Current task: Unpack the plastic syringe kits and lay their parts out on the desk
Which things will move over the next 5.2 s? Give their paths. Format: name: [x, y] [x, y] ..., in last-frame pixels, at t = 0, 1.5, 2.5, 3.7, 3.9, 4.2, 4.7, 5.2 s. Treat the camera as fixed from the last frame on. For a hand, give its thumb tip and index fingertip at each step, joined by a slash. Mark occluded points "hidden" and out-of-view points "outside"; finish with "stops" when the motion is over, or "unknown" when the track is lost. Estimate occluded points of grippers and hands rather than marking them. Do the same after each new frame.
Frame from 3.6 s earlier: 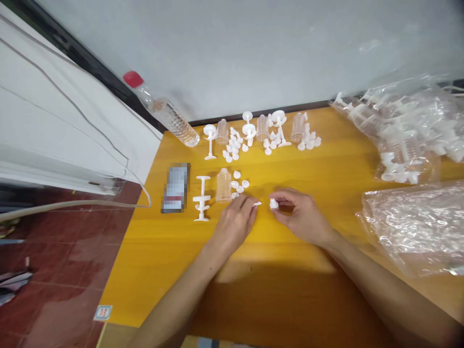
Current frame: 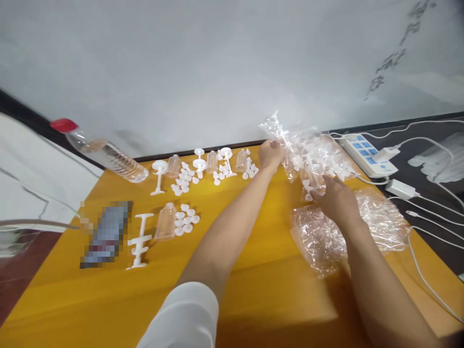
clear plastic kit bag: [297, 155] [223, 282] [310, 230] [279, 234] stops
clear syringe barrel: hidden [252, 266] [227, 247] [232, 256] [232, 255] [227, 255] [220, 258] [219, 270]
white syringe plunger with cap: hidden [222, 256] [182, 267] [196, 269] [198, 262] [192, 267] [186, 263] [187, 267]
white plastic nozzle: hidden hidden [256, 234] [252, 248] [252, 249] [250, 247] [239, 254] [237, 268]
left hand: [280, 142]/[282, 142] [174, 275]/[175, 261] [154, 274]/[152, 277] [213, 280]/[211, 253] [213, 260]/[216, 257] [210, 274]/[208, 254] [200, 260]/[206, 256] [199, 254]/[209, 266]
right hand: [315, 190]/[322, 179] [250, 295]/[231, 256] [325, 231]/[305, 215] [250, 228]/[269, 254] [253, 229]/[270, 259] [251, 232]/[268, 257] [246, 246]/[256, 263] [240, 266]/[250, 274]

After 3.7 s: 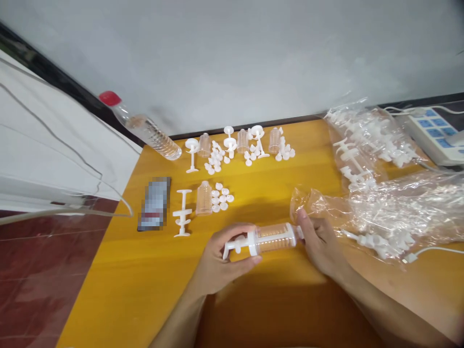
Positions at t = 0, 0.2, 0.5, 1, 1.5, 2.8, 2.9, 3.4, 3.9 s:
clear syringe barrel: [276, 237] [277, 236] [272, 235] [265, 237] [266, 249] [261, 241] [253, 236] [213, 199] [256, 213]
white syringe plunger with cap: [241, 245] [242, 239] [238, 242] [231, 238] [231, 241] [223, 241] [218, 236] [181, 226] [225, 235]
white plastic nozzle: [300, 232] [300, 233] [298, 230] [289, 236] [292, 251] [292, 240] [291, 240] [261, 179] [251, 189]
left hand: [259, 257]/[253, 231] [259, 238]/[256, 235] [256, 251]/[251, 232] [246, 237]/[247, 234] [245, 231]/[250, 242] [238, 243]/[238, 232] [230, 227]/[236, 233] [191, 215]/[189, 208] [241, 236]/[231, 218]
right hand: [297, 211]/[316, 240] [302, 213]/[318, 245] [298, 215]/[315, 242] [294, 229]/[305, 247] [294, 249]/[302, 258] [293, 228]/[318, 256] [294, 231]/[312, 249] [259, 181]/[265, 179] [262, 209]/[256, 215]

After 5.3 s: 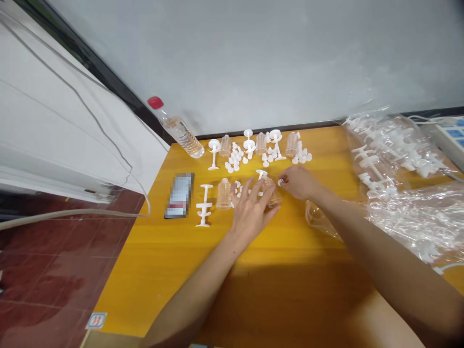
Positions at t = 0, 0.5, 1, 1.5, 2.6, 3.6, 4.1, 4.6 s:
clear plastic kit bag: [341, 222] [341, 222] [341, 222] [353, 261] [312, 251] [363, 240] [438, 240] [438, 240]
white plastic nozzle: [281, 182] [269, 172] stops
left hand: [275, 205]/[272, 187] [266, 194]/[267, 179] [302, 224]/[304, 211] [304, 245]/[302, 248] [270, 255]/[273, 243] [300, 255]/[305, 234] [323, 251]/[321, 217] [317, 247]/[323, 236]
right hand: [283, 183]/[280, 188] [272, 176]/[268, 173] [315, 190]/[315, 171] [372, 268]/[375, 236] [373, 242]/[368, 238] [439, 222]/[445, 223] unknown

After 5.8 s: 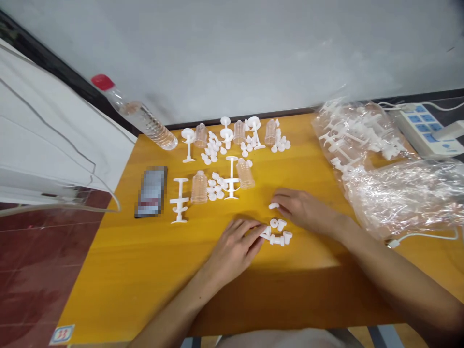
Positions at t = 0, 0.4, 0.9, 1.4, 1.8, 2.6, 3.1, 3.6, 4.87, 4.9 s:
white plastic nozzle: [273, 206] [266, 181] [260, 171] [262, 168] [257, 170] stops
white plastic nozzle: [268, 230] [268, 230] [261, 199] [259, 172] [257, 177] stops
long white plastic nozzle: [265, 235] [263, 236] [263, 236] [263, 236] [263, 236] [264, 186] [260, 181] stops
white plastic nozzle: [273, 223] [273, 223] [273, 223] [273, 223] [273, 223] [275, 202] [264, 176] stops
white plastic nozzle: [281, 224] [281, 224] [281, 224] [281, 224] [281, 224] [281, 224] [281, 224] [284, 219] [266, 181] [266, 181]
white plastic nozzle: [287, 237] [287, 237] [287, 237] [287, 237] [287, 237] [287, 237] [287, 237] [287, 237] [271, 191] [270, 191]
left hand: [261, 239]/[268, 228] [258, 236]/[264, 229] [262, 200]/[266, 194] [259, 173]/[259, 171] [255, 180]/[253, 168] [258, 190]/[263, 187] [258, 187]/[261, 181] [274, 239]/[279, 233] [260, 197]/[264, 195] [259, 196]/[263, 194]
right hand: [279, 205]/[272, 209] [267, 184]/[265, 182] [262, 173]/[259, 174] [265, 172]/[261, 173] [263, 172]/[257, 173] [276, 201]/[279, 208] [270, 181]/[263, 176] [288, 217]/[279, 219] [272, 196]/[268, 194] [271, 194]/[267, 192]

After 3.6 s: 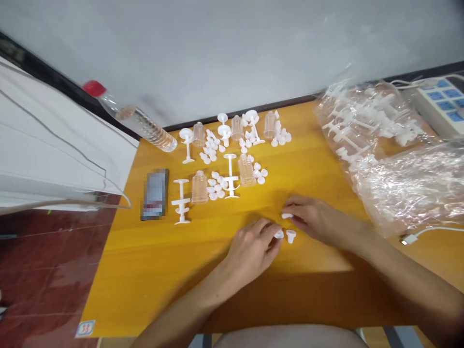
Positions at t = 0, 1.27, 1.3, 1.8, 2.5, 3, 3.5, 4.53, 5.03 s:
white plastic nozzle: [287, 216] [265, 178] [265, 178] [265, 178] hidden hidden hidden hidden hidden
white plastic nozzle: [279, 234] hidden hidden [255, 187] hidden hidden hidden hidden hidden
white plastic nozzle: [291, 236] [271, 188] [270, 188] [262, 184] hidden hidden hidden hidden hidden
clear plastic kit bag: [348, 142] [348, 142] [348, 142] [348, 142] [354, 151] [328, 147] [276, 227] [267, 242] [271, 247]
clear syringe with white plunger: hidden hidden hidden [344, 136] [355, 149] [332, 136] [289, 229] [283, 232] [217, 260]
left hand: [277, 237]/[282, 231] [260, 194]/[264, 192] [260, 194]/[264, 191] [280, 204]/[283, 198] [354, 130]/[341, 127] [337, 145]/[315, 128] [237, 229]/[227, 215] [262, 246]/[270, 240] [152, 299]/[155, 303]
right hand: [291, 214]/[281, 217] [273, 192]/[269, 190] [272, 190]/[268, 189] [309, 206]/[307, 189] [367, 207]/[370, 192] [353, 208]/[389, 170] [308, 238]/[287, 209] [299, 232]/[281, 202] [309, 231]/[290, 211]

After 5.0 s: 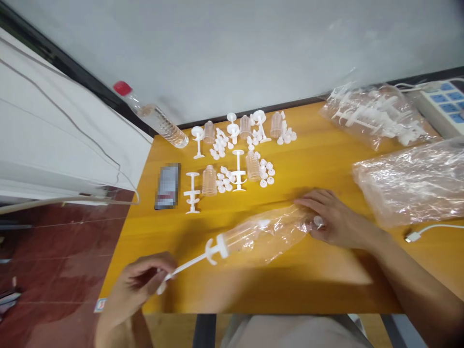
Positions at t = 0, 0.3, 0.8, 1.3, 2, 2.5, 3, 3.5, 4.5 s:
clear plastic kit bag: [276, 235] [285, 246] [283, 238] stops
clear syringe with white plunger: [226, 244] [242, 226] [277, 186] [272, 196] [274, 196] [266, 190] [262, 189] [259, 191] [240, 177]
white plastic nozzle: [263, 224] [280, 211] [317, 183] [309, 193] [312, 190] [303, 185] [301, 183] [296, 190] [288, 152]
right hand: [311, 222]/[293, 203] [309, 248]/[295, 206] [315, 157]/[335, 188] [313, 172]/[326, 201] [313, 172]/[326, 197] [308, 176]/[314, 195] [302, 179]/[302, 190] [299, 188]/[299, 187] [291, 154]/[298, 153]

